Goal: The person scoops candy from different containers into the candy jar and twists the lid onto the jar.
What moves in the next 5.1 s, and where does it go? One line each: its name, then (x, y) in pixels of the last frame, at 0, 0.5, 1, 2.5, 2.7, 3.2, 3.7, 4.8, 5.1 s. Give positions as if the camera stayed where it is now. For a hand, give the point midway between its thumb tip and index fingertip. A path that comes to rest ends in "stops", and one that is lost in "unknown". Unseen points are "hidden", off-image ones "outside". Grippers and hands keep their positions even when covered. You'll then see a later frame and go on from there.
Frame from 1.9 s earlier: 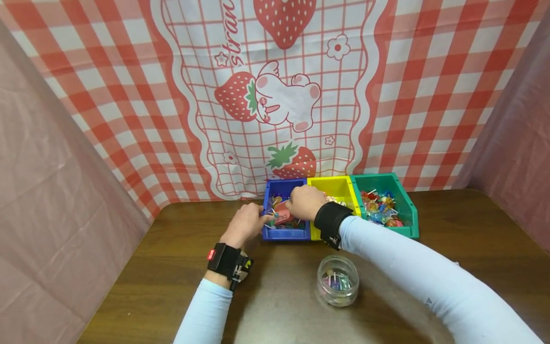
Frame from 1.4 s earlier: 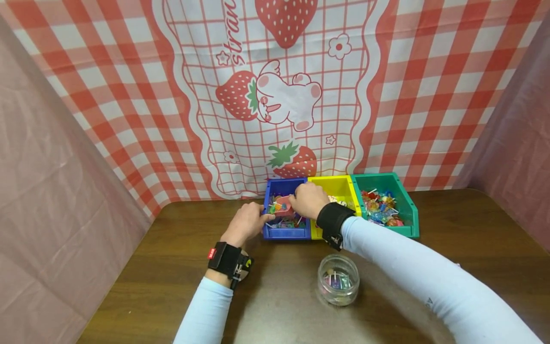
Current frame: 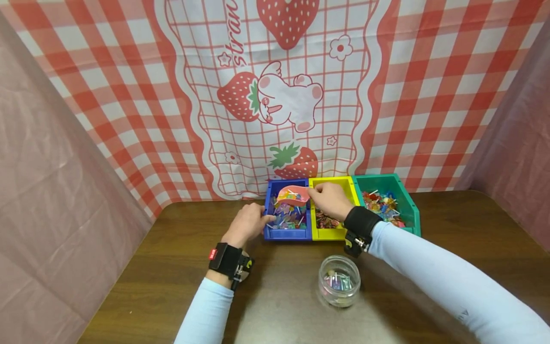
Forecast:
pink plastic scoop: (293, 196) (309, 203) (334, 236) (351, 264) (352, 264) (353, 264) (355, 266) (307, 203) (295, 200)
right hand: (318, 196) (335, 202) (358, 231) (369, 252) (368, 252) (369, 252) (371, 252) (321, 199) (303, 193)

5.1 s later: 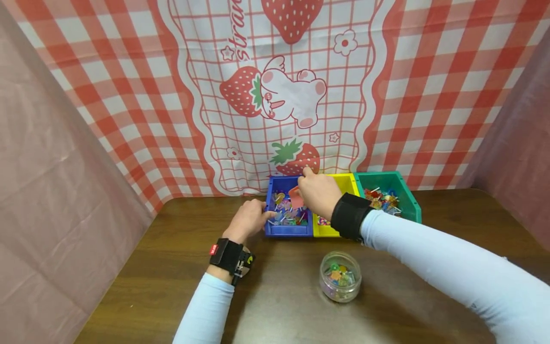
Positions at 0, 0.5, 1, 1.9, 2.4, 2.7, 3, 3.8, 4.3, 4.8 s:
pink plastic scoop: (297, 197) (292, 207) (287, 208) (286, 207) (287, 204) (286, 198) (282, 196) (288, 199) (293, 194) (302, 187)
right hand: (305, 190) (303, 195) (296, 197) (298, 197) (303, 193) (302, 190) (295, 195) (308, 195) (316, 192) (329, 188)

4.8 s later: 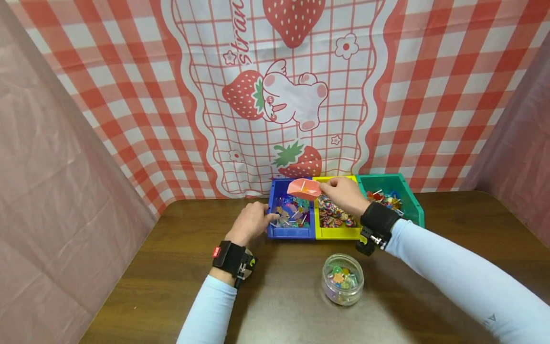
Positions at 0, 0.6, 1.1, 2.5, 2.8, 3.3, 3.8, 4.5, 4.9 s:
pink plastic scoop: (304, 189) (334, 216) (352, 248) (359, 260) (359, 261) (358, 250) (347, 197) hidden hidden
right hand: (331, 190) (356, 214) (375, 239) (376, 252) (375, 254) (375, 241) (364, 193) (339, 187) (344, 192)

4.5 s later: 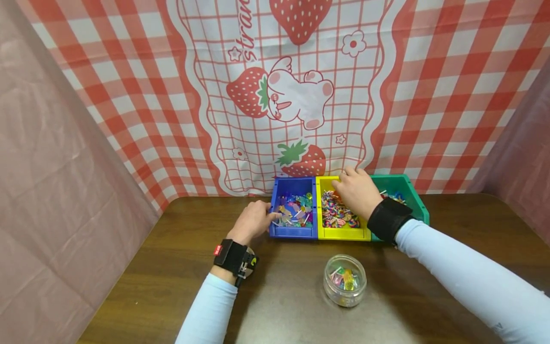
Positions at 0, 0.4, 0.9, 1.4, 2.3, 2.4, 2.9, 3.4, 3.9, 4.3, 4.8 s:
right hand: (343, 188) (348, 192) (349, 205) (350, 204) (350, 210) (352, 210) (353, 207) (360, 204) (358, 207) (354, 207) (351, 206)

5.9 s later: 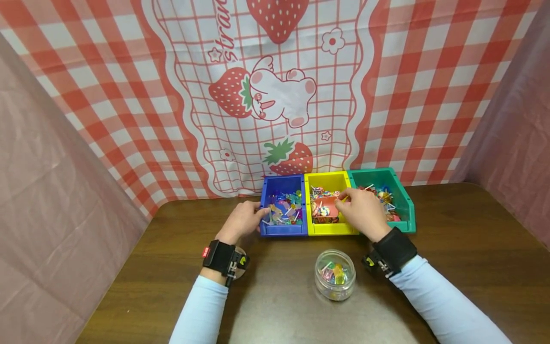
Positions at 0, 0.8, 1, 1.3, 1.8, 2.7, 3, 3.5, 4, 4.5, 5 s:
pink plastic scoop: (326, 207) (332, 200) (336, 198) (338, 198) (339, 197) (339, 238) (341, 249) (342, 255) (344, 258) (344, 258) (343, 202)
right hand: (343, 200) (353, 194) (356, 192) (357, 194) (357, 194) (352, 223) (352, 231) (352, 236) (352, 239) (353, 239) (359, 197)

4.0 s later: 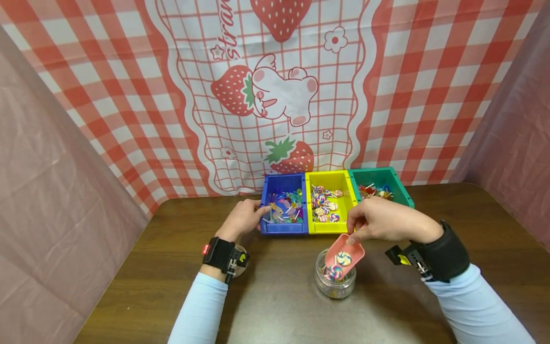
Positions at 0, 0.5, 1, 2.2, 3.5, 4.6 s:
pink plastic scoop: (345, 256) (345, 257) (344, 200) (334, 198) (331, 198) (324, 198)
right hand: (353, 237) (354, 237) (360, 195) (342, 187) (340, 189) (335, 190)

